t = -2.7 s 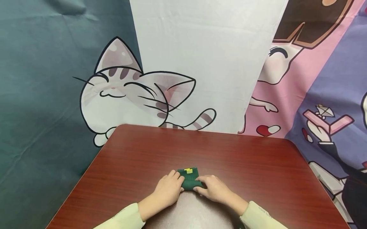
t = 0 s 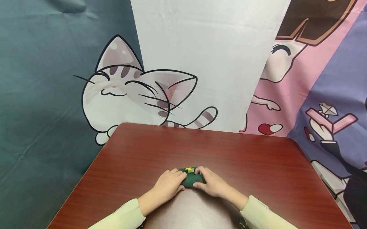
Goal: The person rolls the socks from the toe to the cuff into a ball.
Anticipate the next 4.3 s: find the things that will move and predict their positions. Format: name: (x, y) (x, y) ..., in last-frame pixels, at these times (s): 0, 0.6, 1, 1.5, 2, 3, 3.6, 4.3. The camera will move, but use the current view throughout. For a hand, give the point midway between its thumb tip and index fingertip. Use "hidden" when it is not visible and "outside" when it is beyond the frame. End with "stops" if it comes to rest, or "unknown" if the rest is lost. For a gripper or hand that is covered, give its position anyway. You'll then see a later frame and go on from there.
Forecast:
left hand: (183, 186) (185, 180) (185, 177) (183, 173) (183, 173) (184, 177) (185, 181) (191, 178)
right hand: (194, 182) (193, 182) (193, 176) (193, 171) (193, 171) (192, 172) (194, 177) (195, 179)

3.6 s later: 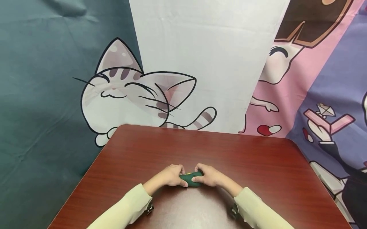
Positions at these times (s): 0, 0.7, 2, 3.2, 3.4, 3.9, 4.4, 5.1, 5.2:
pair of dark green socks: (190, 179) (193, 176) (199, 169) (199, 161) (200, 163) (200, 166) (198, 167) (199, 168) (199, 170)
left hand: (185, 182) (190, 179) (197, 167) (197, 159) (199, 161) (201, 165) (197, 170) (195, 173) (196, 175)
right hand: (194, 178) (194, 180) (201, 171) (202, 172) (204, 169) (204, 168) (206, 168) (210, 159) (211, 158)

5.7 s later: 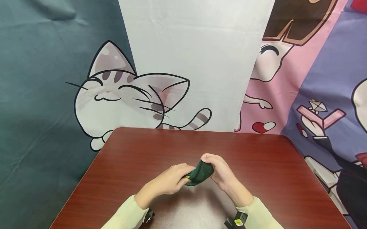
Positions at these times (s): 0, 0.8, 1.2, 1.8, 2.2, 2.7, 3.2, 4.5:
pair of dark green socks: (199, 174) (196, 165) (196, 168) (192, 164) (190, 163) (190, 165) (193, 166) (188, 156)
left hand: (194, 177) (194, 163) (195, 166) (190, 160) (188, 156) (190, 158) (192, 160) (185, 151)
right hand: (202, 162) (196, 159) (194, 161) (197, 160) (198, 162) (199, 165) (203, 166) (195, 178)

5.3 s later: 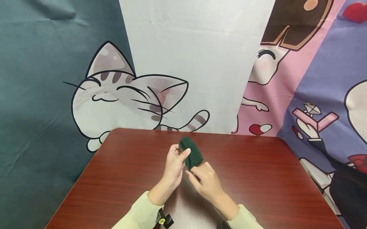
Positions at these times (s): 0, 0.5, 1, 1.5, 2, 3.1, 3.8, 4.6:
pair of dark green socks: (192, 153) (192, 151) (191, 148) (189, 148) (193, 157) (193, 163) (193, 165) (194, 168)
left hand: (186, 149) (186, 150) (185, 148) (184, 147) (189, 153) (189, 159) (190, 161) (190, 163)
right hand: (191, 177) (201, 171) (201, 170) (196, 166) (198, 153) (195, 159) (195, 162) (196, 164)

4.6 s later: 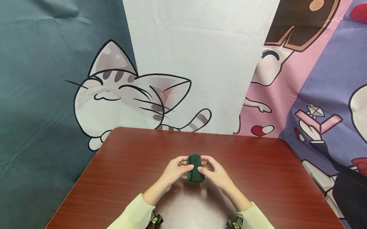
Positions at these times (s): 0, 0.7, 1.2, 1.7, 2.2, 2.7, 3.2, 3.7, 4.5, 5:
pair of dark green socks: (196, 169) (197, 170) (197, 171) (197, 173) (197, 174) stops
left hand: (192, 163) (193, 165) (193, 166) (193, 168) (194, 169) (194, 171) (195, 171) (196, 172) (192, 169) (183, 167)
right hand: (198, 165) (199, 166) (199, 168) (199, 169) (199, 170) (199, 172) (200, 173) (201, 173) (203, 171) (208, 169)

